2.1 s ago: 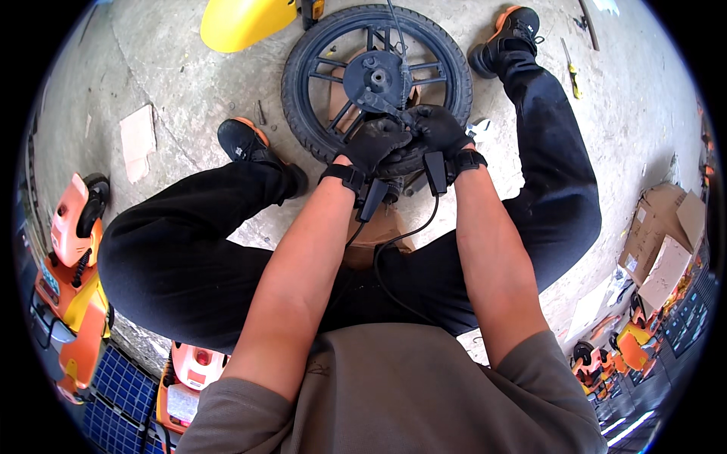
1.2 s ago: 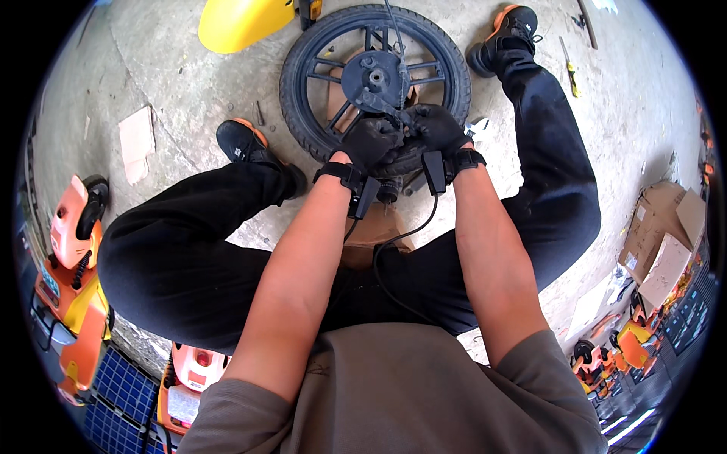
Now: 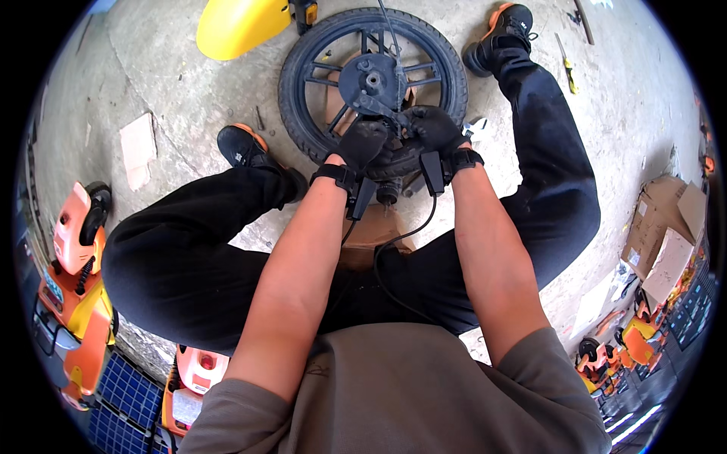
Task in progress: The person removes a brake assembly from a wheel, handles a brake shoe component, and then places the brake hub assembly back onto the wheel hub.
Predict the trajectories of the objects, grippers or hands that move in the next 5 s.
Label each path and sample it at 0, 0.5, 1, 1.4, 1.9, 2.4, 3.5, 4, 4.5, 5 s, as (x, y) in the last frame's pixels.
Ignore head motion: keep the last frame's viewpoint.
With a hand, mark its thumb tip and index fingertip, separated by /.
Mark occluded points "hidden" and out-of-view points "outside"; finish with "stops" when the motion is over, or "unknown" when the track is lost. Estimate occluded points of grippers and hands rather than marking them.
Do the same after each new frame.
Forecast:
left hand: (396, 134)/(396, 137) (395, 135)/(394, 135) (404, 135)/(402, 136) (407, 137)/(404, 139) (406, 134)/(405, 138) (405, 135)/(405, 139) (407, 140)/(404, 140) (406, 148)/(408, 143) (381, 123)/(385, 127) (377, 123)/(379, 122)

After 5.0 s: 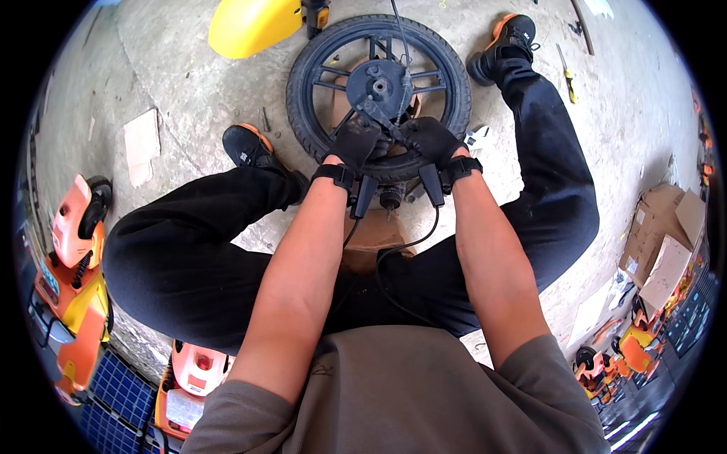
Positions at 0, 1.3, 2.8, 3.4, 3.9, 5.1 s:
left hand: (382, 128)/(384, 128) (398, 134)/(400, 133) (391, 125)/(400, 125) (400, 131)/(404, 128) (405, 131)/(406, 132) (411, 127)/(414, 130)
right hand: (400, 134)/(401, 139) (408, 117)/(405, 121) (409, 126)/(405, 128) (403, 116)/(405, 121) (410, 109)/(412, 115) (417, 101)/(422, 108)

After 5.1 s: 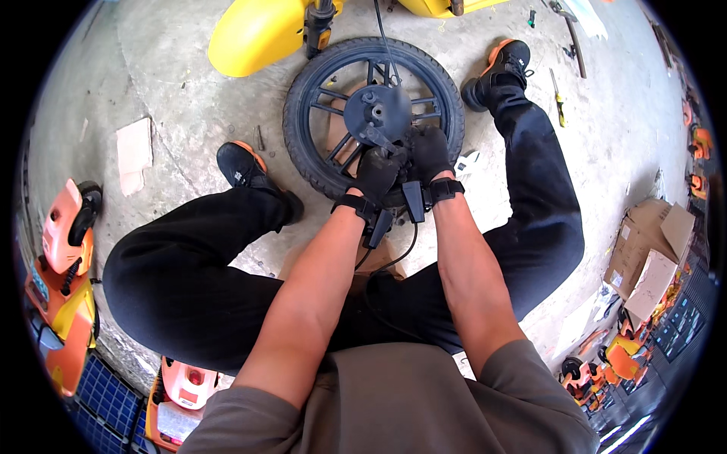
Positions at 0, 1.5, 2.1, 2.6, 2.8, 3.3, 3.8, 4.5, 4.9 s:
left hand: (403, 153)/(406, 155) (387, 158)/(392, 152) (389, 155)/(394, 151) (385, 162)/(389, 156) (379, 160)/(382, 156) (370, 159)/(376, 156) (361, 157)/(376, 143) (288, 129)/(293, 129) (267, 120)/(267, 119)
right hand: (410, 126)/(415, 133) (404, 148)/(405, 149) (401, 151)/(403, 150) (402, 149)/(401, 150) (398, 149)/(398, 150) (401, 148)/(400, 142) (399, 145)/(398, 137) (404, 134)/(402, 136) (408, 139)/(405, 140)

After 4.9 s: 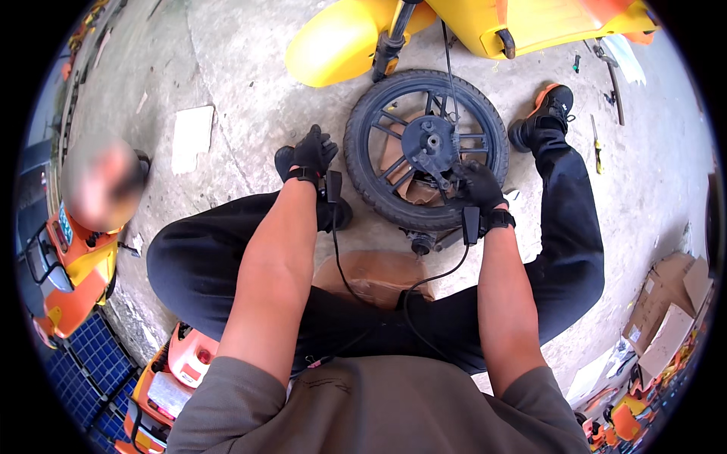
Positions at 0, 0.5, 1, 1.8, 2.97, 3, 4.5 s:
brake cable with threaded rod end: (456, 119) (451, 116) (455, 120) (452, 118) (452, 119) (451, 119) (476, 104)
left hand: (330, 130)/(329, 130) (342, 129)/(339, 131) (426, 195)/(437, 183) (334, 164)/(333, 166) (450, 165)/(447, 156) (452, 164)/(450, 155) (445, 180)/(448, 163)
right hand: (456, 170)/(453, 170) (458, 169)/(450, 171) (422, 220)/(421, 219) (448, 177)/(457, 167) (450, 166)/(448, 168) (451, 166)/(448, 168) (472, 102)/(470, 106)

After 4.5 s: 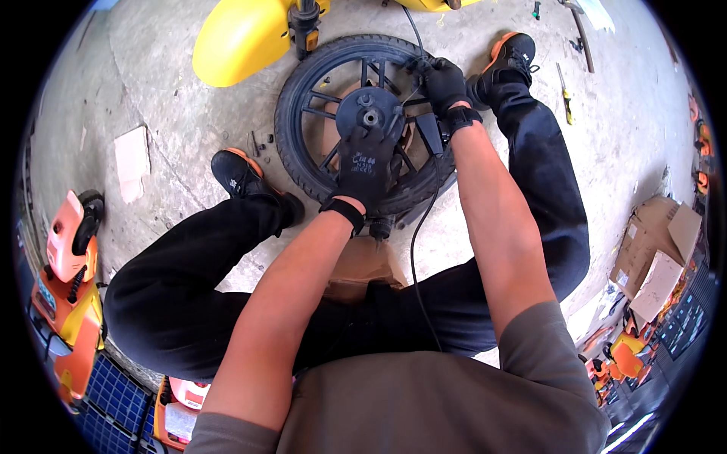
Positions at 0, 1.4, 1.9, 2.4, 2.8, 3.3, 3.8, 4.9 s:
brake cable with threaded rod end: (423, 66) (386, 114) (381, 155) (379, 166) (384, 159) (382, 161) (371, 156) (446, 69)
left hand: (395, 158)/(396, 139) (387, 150)/(394, 138) (375, 225)/(388, 205) (373, 216)/(379, 180) (372, 214)/(380, 171) (384, 211)/(384, 175) (367, 191)/(374, 173) (366, 151)/(369, 149)
right hand: (418, 63)/(416, 68) (399, 137)/(396, 134) (393, 195)/(381, 180) (399, 193)/(378, 176) (401, 189)/(382, 164) (400, 192)/(383, 170) (400, 174)/(395, 173) (490, 123)/(492, 120)

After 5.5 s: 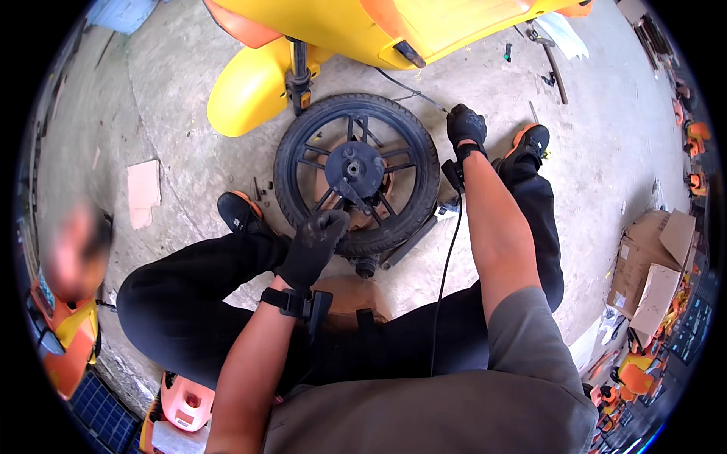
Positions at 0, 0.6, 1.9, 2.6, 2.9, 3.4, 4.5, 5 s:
round dark drum brake plate with lever arm: (354, 170) (354, 170) (354, 170) (355, 167) (353, 165) (351, 171) (349, 166) (325, 166)
brake cable with threaded rod end: (418, 94) (416, 113) (395, 105) stops
left hand: (344, 223)/(349, 219) (342, 225)/(345, 226) (297, 207)/(297, 195) (240, 160)/(249, 147) (215, 168)/(227, 146) (226, 166)/(237, 150) (249, 174)/(255, 163) (246, 171)/(267, 149)
right hand: (450, 115)/(456, 114) (429, 122)/(431, 118) outside (361, 185)/(367, 159) (356, 185)/(358, 167) (342, 191)/(350, 163) (345, 174)/(350, 156) (408, 177)/(381, 143)

